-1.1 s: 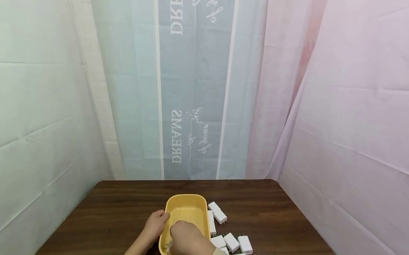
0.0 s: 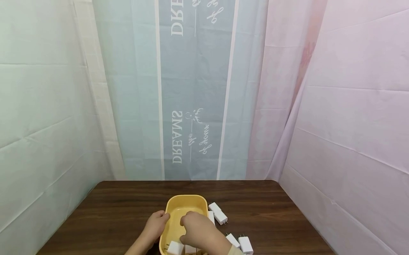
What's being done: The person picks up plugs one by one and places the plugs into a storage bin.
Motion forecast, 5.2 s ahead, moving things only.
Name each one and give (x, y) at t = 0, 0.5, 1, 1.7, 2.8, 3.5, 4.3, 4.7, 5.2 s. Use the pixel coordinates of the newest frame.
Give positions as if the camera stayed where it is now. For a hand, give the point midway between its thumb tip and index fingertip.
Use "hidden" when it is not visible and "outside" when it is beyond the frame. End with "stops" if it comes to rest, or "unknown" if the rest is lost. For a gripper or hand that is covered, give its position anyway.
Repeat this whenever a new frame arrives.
right hand: (183, 237) (192, 228) (206, 221) (214, 213) (223, 219) (222, 222) (223, 222) stops

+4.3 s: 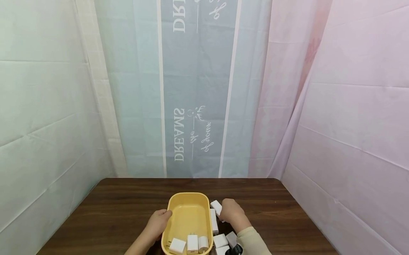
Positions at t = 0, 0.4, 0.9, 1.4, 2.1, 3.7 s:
white plug: (220, 213) (221, 212) (221, 212) (222, 210) (221, 207) (206, 210)
right hand: (225, 220) (225, 220) (227, 219) (229, 216) (227, 215) (211, 218)

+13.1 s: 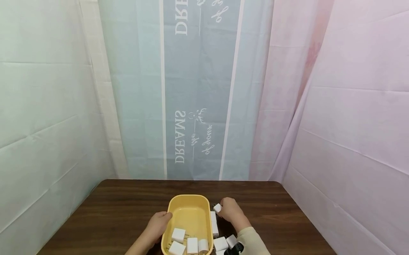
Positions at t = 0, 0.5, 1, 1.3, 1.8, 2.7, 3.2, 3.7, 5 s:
white plug: (218, 208) (219, 207) (218, 206) (218, 204) (217, 202) (213, 201) (208, 205) (204, 209) (197, 219)
right hand: (223, 215) (223, 215) (223, 210) (223, 208) (222, 205) (219, 205) (214, 209) (209, 214) (203, 225)

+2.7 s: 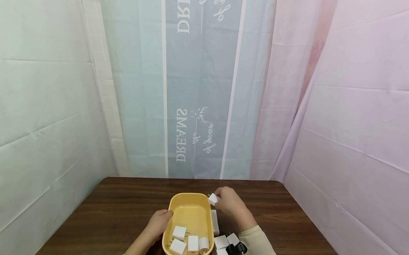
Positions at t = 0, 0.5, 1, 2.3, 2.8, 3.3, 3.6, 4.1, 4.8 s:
white plug: (213, 199) (208, 203) (204, 207) (197, 217) (196, 220) (194, 222) (194, 223) (194, 224) (194, 227)
right hand: (219, 203) (214, 207) (210, 212) (203, 223) (200, 223) (199, 226) (198, 227) (199, 229) (201, 231)

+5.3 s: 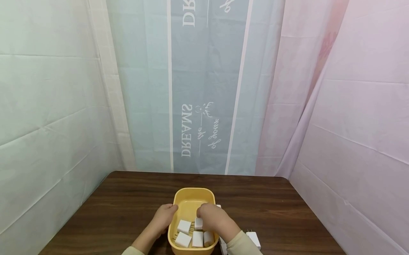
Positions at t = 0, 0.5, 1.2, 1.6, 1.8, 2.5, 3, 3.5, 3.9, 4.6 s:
right hand: (207, 228) (204, 228) (205, 228) (205, 228) (204, 225) (211, 211) (220, 211) (222, 207) (221, 208) (220, 214)

